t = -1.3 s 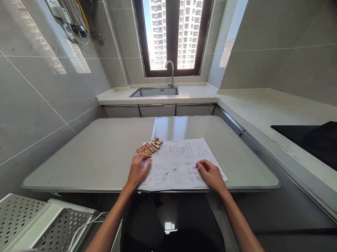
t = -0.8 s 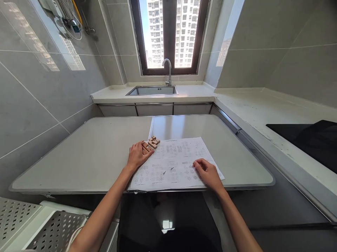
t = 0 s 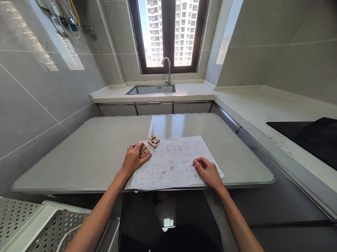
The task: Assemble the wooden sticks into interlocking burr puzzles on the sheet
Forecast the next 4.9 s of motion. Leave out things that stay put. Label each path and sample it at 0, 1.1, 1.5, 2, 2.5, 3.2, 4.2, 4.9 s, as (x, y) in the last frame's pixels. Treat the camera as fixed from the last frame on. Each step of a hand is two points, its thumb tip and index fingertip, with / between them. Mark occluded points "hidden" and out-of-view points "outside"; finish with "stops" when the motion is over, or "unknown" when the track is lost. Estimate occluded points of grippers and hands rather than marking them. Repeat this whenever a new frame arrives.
dark slotted wooden slat: hidden hidden hidden hidden hidden (170, 168) (159, 157) (162, 163)
dark slotted wooden slat: (145, 149) (147, 155) (148, 156) (160, 158) (179, 163) (182, 165) (171, 159) (170, 168)
dark slotted wooden slat: (142, 153) (144, 157) (144, 158) (157, 160) (175, 165) (176, 166) (167, 174) (167, 174)
left hand: (150, 155)/(144, 143) (152, 159)/(147, 149) (152, 160)/(148, 150) (163, 164)/(161, 152) (183, 170)/(181, 157) (178, 178)/(175, 157) (156, 158)/(160, 152) (165, 170)/(162, 153)
right hand: (195, 161)/(194, 166) (195, 161)/(195, 166) (196, 160)/(195, 165) (196, 160)/(195, 165) (195, 160)/(195, 165) (186, 169)/(187, 164) (178, 159)/(178, 161) (176, 165)/(179, 171)

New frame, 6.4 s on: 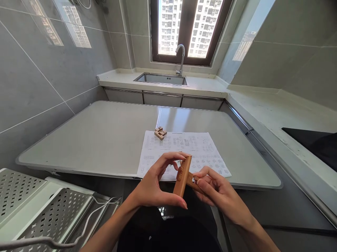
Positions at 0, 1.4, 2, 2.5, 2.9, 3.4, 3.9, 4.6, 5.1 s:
dark slotted wooden slat: (182, 177) (182, 174) (176, 162) (170, 153) (169, 154) (170, 157) (172, 158) (169, 160) (167, 159)
dark slotted wooden slat: (192, 181) (180, 174) (181, 165) (177, 160) (173, 161) (172, 167) (171, 169) (169, 172) (168, 174)
dark slotted wooden slat: (182, 164) (182, 164) (182, 164) (182, 164) (181, 159) (182, 157) (192, 157) (175, 159) (172, 162)
left hand: (189, 216)/(185, 162) (183, 204)/(184, 160) (178, 154)/(177, 162) (169, 148)/(170, 154) (166, 148)/(167, 156) (167, 150)/(168, 159) (167, 151)/(168, 161) (168, 152)/(170, 162) (169, 153)/(169, 164)
right hand: (198, 179)/(197, 184) (190, 175)/(184, 178) (182, 165)/(179, 165) (186, 158)/(182, 158) (182, 163)/(185, 158) (183, 158)/(185, 161) (194, 150)/(192, 157) (178, 158)/(170, 160) (175, 158)/(171, 161)

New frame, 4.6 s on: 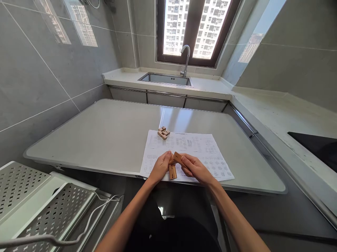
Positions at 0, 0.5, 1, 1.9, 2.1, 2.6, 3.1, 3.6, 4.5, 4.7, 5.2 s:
dark slotted wooden slat: (172, 160) (171, 158) (170, 157) (177, 162) (178, 163) (181, 164) (185, 171) (188, 163) (205, 140) (206, 138) (207, 135)
dark slotted wooden slat: (172, 172) (172, 173) (169, 172) (172, 174) (174, 176) (176, 178) (180, 182) (185, 177) (205, 141) (206, 139) (207, 136)
dark slotted wooden slat: (180, 159) (177, 162) (174, 161) (169, 165) (168, 167) (170, 169) (173, 173) (178, 166) (202, 139) (204, 136) (205, 133)
left hand: (172, 151)/(173, 162) (173, 153)/(172, 163) (169, 150)/(171, 162) (172, 152)/(178, 158) (173, 154)/(180, 160) (176, 153)/(184, 163) (180, 156)/(186, 166) (183, 152)/(189, 165) (174, 157)/(174, 161) stops
right hand: (182, 157)/(174, 160) (179, 158)/(175, 160) (180, 160)/(178, 161) (178, 163)/(179, 165) (179, 165)/(178, 167) (183, 169)/(184, 169) (187, 174)/(191, 174) (192, 169)/(192, 171) (209, 139)/(212, 142) (209, 136)/(212, 139) (212, 131)/(212, 136)

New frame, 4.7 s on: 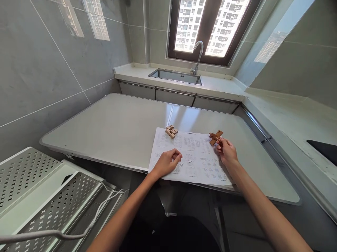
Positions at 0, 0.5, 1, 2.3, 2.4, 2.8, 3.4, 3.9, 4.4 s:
light notched wooden stick: (170, 134) (170, 134) (173, 132) (181, 129) (181, 128) (183, 127) (187, 128) (189, 132) (189, 133)
light notched wooden stick: (174, 130) (174, 130) (174, 130) (187, 136) (188, 136) (192, 126) (186, 131) (186, 133) (185, 134)
left hand: (182, 156)/(182, 160) (183, 156)/(182, 160) (179, 137)/(174, 127) (183, 137)/(180, 127) (185, 134)/(181, 125) (186, 134)/(182, 125) (189, 137)/(187, 128) (189, 140)/(189, 129) (188, 140)/(190, 130)
right hand: (219, 136)/(221, 140) (223, 132)/(222, 136) (201, 133)/(202, 129) (187, 139)/(189, 137) (188, 137)/(190, 137) (196, 127)/(193, 127) (192, 129)/(190, 131) (192, 129)/(192, 134) (192, 129)/(194, 135)

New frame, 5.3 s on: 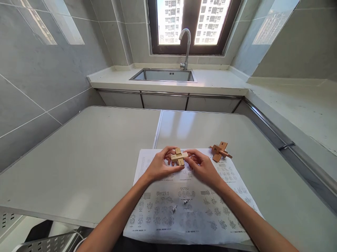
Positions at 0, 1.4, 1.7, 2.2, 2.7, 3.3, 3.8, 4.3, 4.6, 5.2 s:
light notched wooden stick: (180, 157) (181, 159) (181, 159) (180, 159) (175, 151) (173, 149) (176, 151) (179, 156) (180, 157) (180, 160)
light notched wooden stick: (179, 156) (180, 155) (180, 155) (179, 156) (173, 148) (171, 147) (174, 148) (177, 151) (178, 153) (178, 155)
light notched wooden stick: (180, 162) (180, 162) (180, 162) (180, 162) (180, 162) (181, 162) (187, 155) (187, 155) (184, 156) (184, 158)
left hand: (183, 168)/(179, 152) (187, 171)/(182, 154) (186, 170)/(181, 154) (186, 171)/(181, 155) (181, 158)/(173, 147) (179, 155)/(171, 145) (181, 160)/(174, 147) (183, 165)/(178, 150) (183, 166)/(179, 152) (182, 167)/(180, 154)
right hand: (186, 157)/(183, 155) (185, 158)/(184, 155) (185, 157)/(184, 155) (185, 158)/(183, 156) (184, 158)/(184, 155) (181, 167)/(179, 161) (186, 157)/(184, 153) (187, 158)/(187, 154) (187, 159)/(185, 155) (186, 160)/(183, 156)

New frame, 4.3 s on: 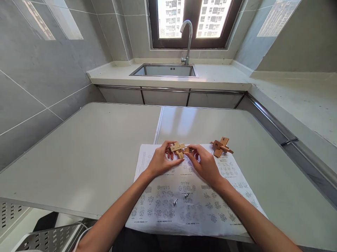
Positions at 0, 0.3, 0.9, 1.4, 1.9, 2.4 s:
light notched wooden stick: (177, 147) (178, 149) (178, 151) (178, 151) (177, 153) (178, 154)
right hand: (187, 153)/(187, 150) (186, 154)/(185, 150) (186, 155)/(183, 151) (185, 157)/(182, 152) (184, 158)/(182, 154) (187, 151)/(186, 155)

